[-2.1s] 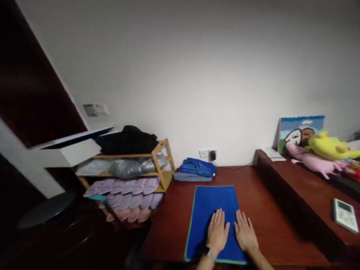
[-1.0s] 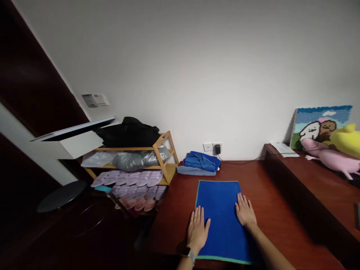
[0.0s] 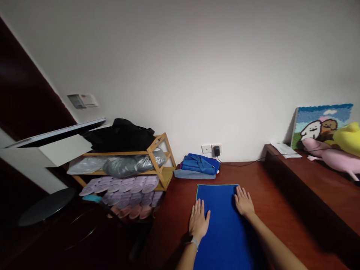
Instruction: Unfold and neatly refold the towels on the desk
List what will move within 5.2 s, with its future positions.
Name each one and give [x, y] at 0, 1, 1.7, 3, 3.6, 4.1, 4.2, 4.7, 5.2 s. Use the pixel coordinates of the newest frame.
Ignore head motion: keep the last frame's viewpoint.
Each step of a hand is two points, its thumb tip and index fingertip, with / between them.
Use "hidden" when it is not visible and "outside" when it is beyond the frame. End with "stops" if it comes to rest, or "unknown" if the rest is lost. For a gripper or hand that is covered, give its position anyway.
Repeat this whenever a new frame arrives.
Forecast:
left hand: [210, 211]/[203, 200] [211, 190]/[208, 183] [230, 194]/[227, 186] [232, 198]/[229, 188] [207, 210]/[200, 200] [206, 209]/[201, 199] [207, 209]/[202, 199] [233, 237]/[230, 219] outside/[197, 255]
right hand: [235, 196]/[237, 188] [235, 194]/[237, 186] [235, 194]/[237, 186] [236, 202]/[238, 193] [236, 201]/[238, 192] [240, 218]/[241, 207] [240, 217]/[241, 206] [240, 218]/[241, 206] [245, 237]/[242, 221]

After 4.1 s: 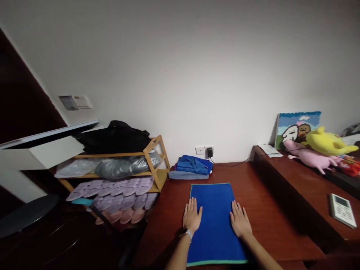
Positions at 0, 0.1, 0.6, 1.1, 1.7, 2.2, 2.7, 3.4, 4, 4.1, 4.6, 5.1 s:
blue towel with green trim: [214, 219] [214, 219] [214, 219] [214, 219] [213, 216] [214, 227] [223, 238] [218, 215] [217, 211] stops
left hand: [200, 207]/[195, 198] [201, 207]/[196, 198] [225, 230]/[222, 215] [191, 269]/[192, 248] [179, 269]/[186, 258] [164, 227]/[170, 215] [181, 189]/[185, 185] [195, 183]/[197, 181] [221, 184]/[222, 181] [230, 185]/[230, 180] [203, 186]/[200, 180] [228, 187]/[227, 181]
right hand: [231, 213]/[232, 203] [230, 212]/[232, 202] [231, 213]/[232, 203] [235, 229]/[233, 215] outside/[244, 261] [272, 225]/[259, 216] [262, 195]/[253, 189] [234, 182]/[230, 183] [230, 184]/[230, 178] [230, 187]/[230, 181] stops

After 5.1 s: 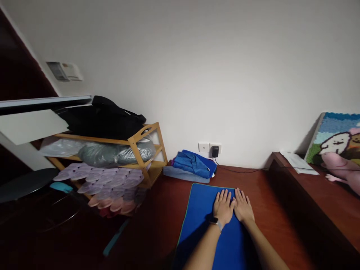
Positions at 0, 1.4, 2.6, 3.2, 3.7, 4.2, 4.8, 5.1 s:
left hand: [233, 200]/[231, 191] [208, 225]/[203, 209] [203, 264]/[198, 238] outside/[190, 246] outside/[233, 256] outside/[179, 261] outside/[181, 256] outside/[183, 261]
right hand: [234, 199]/[235, 190] [237, 215]/[240, 204] [239, 238]/[241, 222] outside/[246, 258] outside/[245, 258] outside/[247, 259] stops

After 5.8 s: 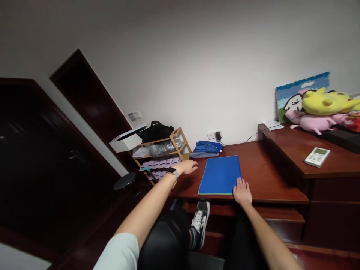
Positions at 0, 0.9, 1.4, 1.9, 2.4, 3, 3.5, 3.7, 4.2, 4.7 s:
left hand: [197, 168]/[198, 166] [220, 161]/[221, 159] [226, 175]/[225, 169] [231, 164]/[231, 160] [217, 161]/[216, 158] [228, 165]/[227, 161] [207, 172]/[205, 169] [222, 174]/[221, 169] [210, 180]/[206, 176] [228, 181]/[227, 175]
right hand: [235, 186]/[238, 179] [236, 192]/[237, 181] [240, 195]/[244, 187] [234, 162]/[236, 158] [236, 160]/[239, 156] [236, 166]/[239, 162] [236, 168]/[240, 163] [237, 176]/[240, 170] [238, 179]/[241, 173] [236, 185]/[240, 178]

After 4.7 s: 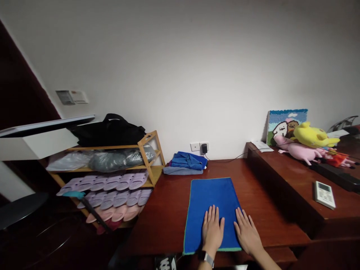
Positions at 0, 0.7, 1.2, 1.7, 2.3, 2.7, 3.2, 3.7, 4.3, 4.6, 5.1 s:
blue towel with green trim: [213, 211] [213, 210] [227, 200] [238, 189] [236, 180] [235, 174] stops
long blue towel with white tag: [186, 161] [186, 161] [186, 161] [186, 161] [186, 161] [186, 161] [185, 162] [185, 157] [194, 204] [201, 206] [195, 214]
left hand: [224, 219]/[220, 207] [183, 214]/[183, 207] [179, 212]/[180, 206] [181, 213]/[182, 208] [182, 214]/[182, 209] [183, 214]/[183, 209] [182, 216]/[183, 210] [180, 214]/[180, 209] [200, 163]/[198, 149] [199, 178]/[211, 154] [196, 178]/[206, 157]
right hand: [234, 223]/[236, 210] [213, 205]/[210, 196] [227, 192]/[227, 184] [232, 192]/[234, 183] unknown

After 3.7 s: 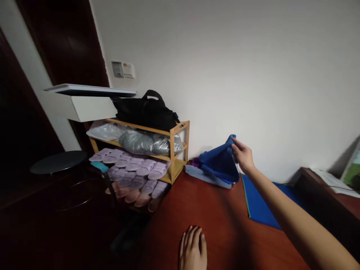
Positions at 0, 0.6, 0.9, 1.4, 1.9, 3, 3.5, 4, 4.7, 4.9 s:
long blue towel with white tag: [221, 162] outside hidden outside hidden hidden outside [276, 233] [275, 259] [271, 230]
left hand: [200, 237]/[200, 228] outside/[318, 175] unknown
right hand: [233, 143]/[234, 137] [351, 191]/[306, 159] unknown

